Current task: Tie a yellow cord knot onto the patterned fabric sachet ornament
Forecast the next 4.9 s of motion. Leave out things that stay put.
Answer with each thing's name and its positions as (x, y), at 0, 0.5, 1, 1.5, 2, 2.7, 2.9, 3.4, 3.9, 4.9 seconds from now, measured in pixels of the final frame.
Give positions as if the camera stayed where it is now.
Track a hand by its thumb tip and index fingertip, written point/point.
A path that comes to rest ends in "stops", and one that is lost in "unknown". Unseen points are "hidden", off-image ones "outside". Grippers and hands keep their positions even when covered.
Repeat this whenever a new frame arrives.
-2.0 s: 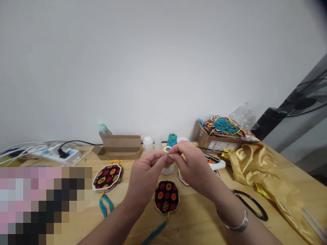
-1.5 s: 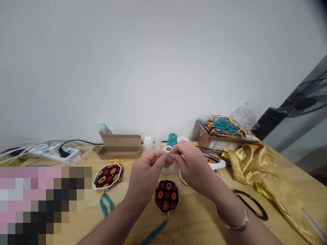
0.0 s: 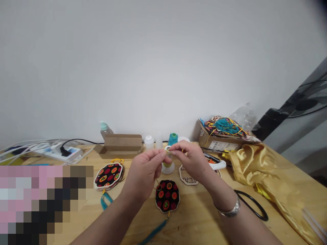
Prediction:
right hand: (174, 151)/(168, 151) (168, 152)/(168, 154) (168, 153)/(168, 155) (168, 152)/(167, 156) (170, 151)/(169, 156) (170, 152)/(170, 157) (170, 152)/(170, 158) (171, 152)/(168, 155) (172, 150)/(167, 150) (169, 152)/(167, 153)

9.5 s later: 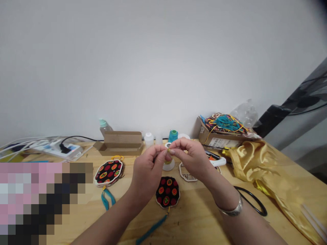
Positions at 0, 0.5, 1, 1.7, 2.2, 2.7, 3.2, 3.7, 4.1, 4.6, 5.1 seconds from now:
thin yellow cord: (168, 149) (167, 150) (168, 149) (170, 149) (171, 149) (170, 150) (170, 149) (171, 150) (171, 150) (174, 149) (171, 161)
left hand: (165, 152)/(169, 156) (165, 152)/(168, 155) (166, 151)/(169, 156) (167, 152)/(171, 155) (169, 153)/(171, 160) (169, 153)/(172, 161) (168, 153)/(171, 162) (170, 152)/(171, 163) (170, 154)/(172, 165) (171, 155)/(174, 155) (172, 156)/(176, 156)
right hand: (171, 149)/(169, 152) (171, 151)/(169, 155) (173, 149)/(171, 153) (176, 146)/(174, 149) (177, 143)/(174, 147) (172, 148)/(171, 151) (177, 138)/(171, 150) (172, 145)/(175, 151) (173, 144)/(175, 152) (177, 141)/(180, 149) (175, 146)/(178, 154)

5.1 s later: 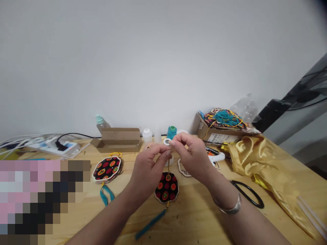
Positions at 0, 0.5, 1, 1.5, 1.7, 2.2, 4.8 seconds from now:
thin yellow cord: (169, 157) (178, 143) (169, 184) (171, 181) (170, 183) (171, 169) (147, 206)
left hand: (171, 151)/(174, 152) (163, 148)/(165, 145) (169, 177)/(177, 186) (170, 180)/(169, 187) (174, 186)/(173, 194) (171, 185)/(174, 191) (142, 212)/(150, 212)
right hand: (173, 141)/(176, 149) (187, 131)/(189, 139) (172, 185)/(174, 191) (183, 187)/(180, 190) (182, 165)/(177, 175) (188, 135)/(183, 143) (166, 172)/(166, 178)

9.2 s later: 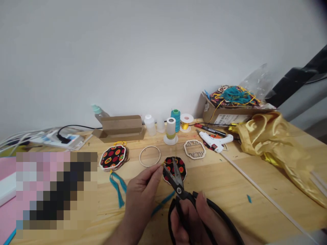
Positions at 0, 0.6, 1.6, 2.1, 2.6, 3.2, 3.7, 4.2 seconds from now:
thin yellow cord: (164, 165) (165, 165) (166, 166) (167, 168) (170, 170) (171, 170) (169, 169) (168, 169)
large black scissors: (185, 197) (188, 196) (189, 196) (193, 199) (197, 202) hidden hidden (196, 198)
left hand: (163, 168)/(165, 165) (164, 172)/(166, 165) (166, 173)/(169, 165) (166, 173)/(170, 165) (166, 177)/(169, 168) (167, 178)/(171, 169) (167, 176)/(171, 170) (166, 174)/(169, 169)
right hand: (201, 193)/(174, 232) (199, 190)/(177, 228) (190, 196)/(186, 220) unknown

